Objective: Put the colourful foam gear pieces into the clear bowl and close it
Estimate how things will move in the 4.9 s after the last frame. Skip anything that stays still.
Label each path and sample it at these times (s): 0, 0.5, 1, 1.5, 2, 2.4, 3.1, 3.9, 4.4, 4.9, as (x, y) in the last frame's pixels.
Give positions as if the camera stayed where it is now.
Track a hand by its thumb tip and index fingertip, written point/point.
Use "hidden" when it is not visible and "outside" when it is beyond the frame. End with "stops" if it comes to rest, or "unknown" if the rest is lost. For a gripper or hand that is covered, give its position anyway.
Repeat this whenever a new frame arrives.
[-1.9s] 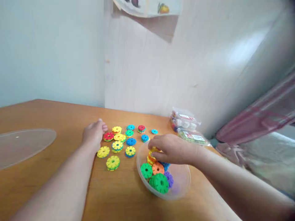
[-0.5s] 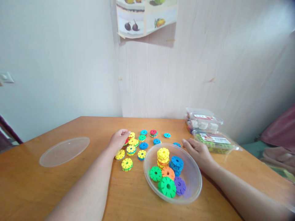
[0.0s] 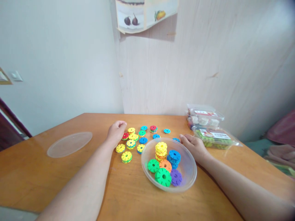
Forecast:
yellow foam gear: (131, 143) (131, 143) (131, 143) (131, 143) (131, 141) (130, 135) (164, 164) stops
yellow foam gear: (127, 156) (127, 156) (127, 156) (127, 156) (127, 156) (127, 156) (127, 156) (127, 156) (127, 156) (150, 142)
left hand: (126, 124)/(126, 124) (132, 124)/(131, 125) (128, 140)/(126, 138) (133, 148)/(131, 144) (132, 145)/(130, 143) (133, 139)/(133, 132) (162, 160)/(171, 152) (129, 158)/(130, 152) (126, 162)/(128, 157) (155, 149)/(153, 141)

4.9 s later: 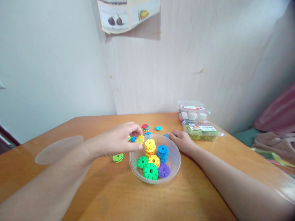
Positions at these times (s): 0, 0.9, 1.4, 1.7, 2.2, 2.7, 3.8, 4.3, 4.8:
yellow foam gear: (140, 140) (154, 160) (154, 160) (154, 160) hidden hidden hidden hidden hidden
yellow foam gear: (112, 149) (112, 149) (113, 144) (129, 133) (153, 160) (153, 160) (153, 160) hidden hidden
yellow foam gear: hidden hidden (111, 150) (111, 150) (111, 150) (111, 150) (136, 138) (152, 158) (152, 158)
left hand: (142, 146)/(141, 139) (114, 148)/(113, 145) (113, 149)/(113, 144) (131, 139)/(131, 133) (157, 152)/(152, 146) (113, 145)/(112, 143) (136, 144)/(136, 138) (141, 141)/(140, 141) (112, 154)/(112, 150)

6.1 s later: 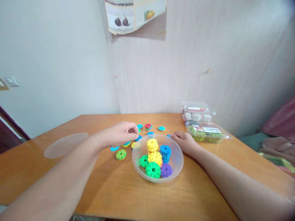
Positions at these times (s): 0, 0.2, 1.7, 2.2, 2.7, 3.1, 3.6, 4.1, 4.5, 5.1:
light blue foam gear: (115, 148) (115, 148) (145, 131) (166, 143) (166, 149) (166, 149) (166, 149) (166, 149) (166, 149) hidden
blue foam gear: (126, 143) (126, 143) (126, 143) (126, 143) (126, 143) (126, 143) (127, 140) (126, 139) (155, 138) (166, 149)
left hand: (139, 138)/(137, 138) (121, 143)/(121, 140) (145, 128)/(142, 129) (166, 140)/(164, 141) (164, 141)/(161, 145) (150, 129)/(148, 131) (129, 143)/(124, 140) (127, 141)/(124, 137) (155, 142)/(156, 137) (136, 133)/(136, 132)

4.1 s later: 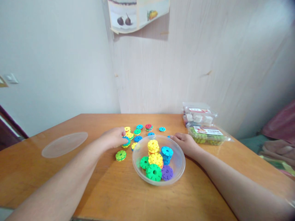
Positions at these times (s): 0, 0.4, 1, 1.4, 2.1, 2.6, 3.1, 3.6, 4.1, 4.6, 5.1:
blue foam gear: (126, 139) (156, 139) (167, 150) (167, 150) (167, 150) (167, 150) hidden hidden hidden hidden hidden
light blue foam gear: hidden hidden (126, 142) (126, 142) (126, 140) (159, 139) (167, 149) stops
lime green foam gear: (121, 155) (121, 155) (121, 155) (121, 155) (121, 155) (121, 155) (121, 155) (121, 154) (134, 141) (145, 156) (147, 160)
left hand: (126, 141)/(124, 138) (156, 143)/(157, 138) (137, 134)/(136, 133) (128, 145)/(125, 142) (127, 143)/(126, 141) (160, 144)/(160, 139) (139, 138)/(138, 139) (124, 160)/(125, 152) (136, 147)/(139, 139) (142, 160)/(148, 158) (146, 164)/(147, 159)

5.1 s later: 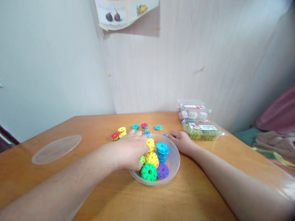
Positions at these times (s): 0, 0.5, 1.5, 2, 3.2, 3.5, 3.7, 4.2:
green foam gear: (115, 158) (115, 158) (115, 158) (115, 158) (115, 158) (115, 158) (115, 158) (116, 151)
left hand: (142, 164)/(142, 160) (140, 163)/(142, 162) (138, 155)/(135, 157) (141, 154)/(139, 159) (143, 150)/(148, 150) (121, 145)/(121, 144) (118, 161)/(118, 154) (119, 156)/(120, 150)

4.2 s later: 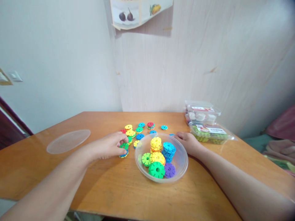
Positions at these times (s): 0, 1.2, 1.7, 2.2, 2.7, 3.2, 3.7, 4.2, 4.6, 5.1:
green foam gear: (124, 147) (150, 156) (147, 158) stops
blue foam gear: (123, 154) (123, 154) (123, 154) (124, 151) (139, 136) (169, 146) stops
yellow foam gear: hidden hidden hidden hidden (123, 153) (123, 153) (123, 153) (123, 153) (133, 133) (149, 152)
left hand: (126, 152)/(127, 146) (146, 159)/(150, 154) (129, 142)/(127, 141) (123, 157)/(124, 153) (139, 143)/(139, 136) (171, 145)/(171, 138) (128, 148)/(128, 144) (124, 157)/(123, 151) (134, 130)/(132, 129) (149, 146)/(151, 151)

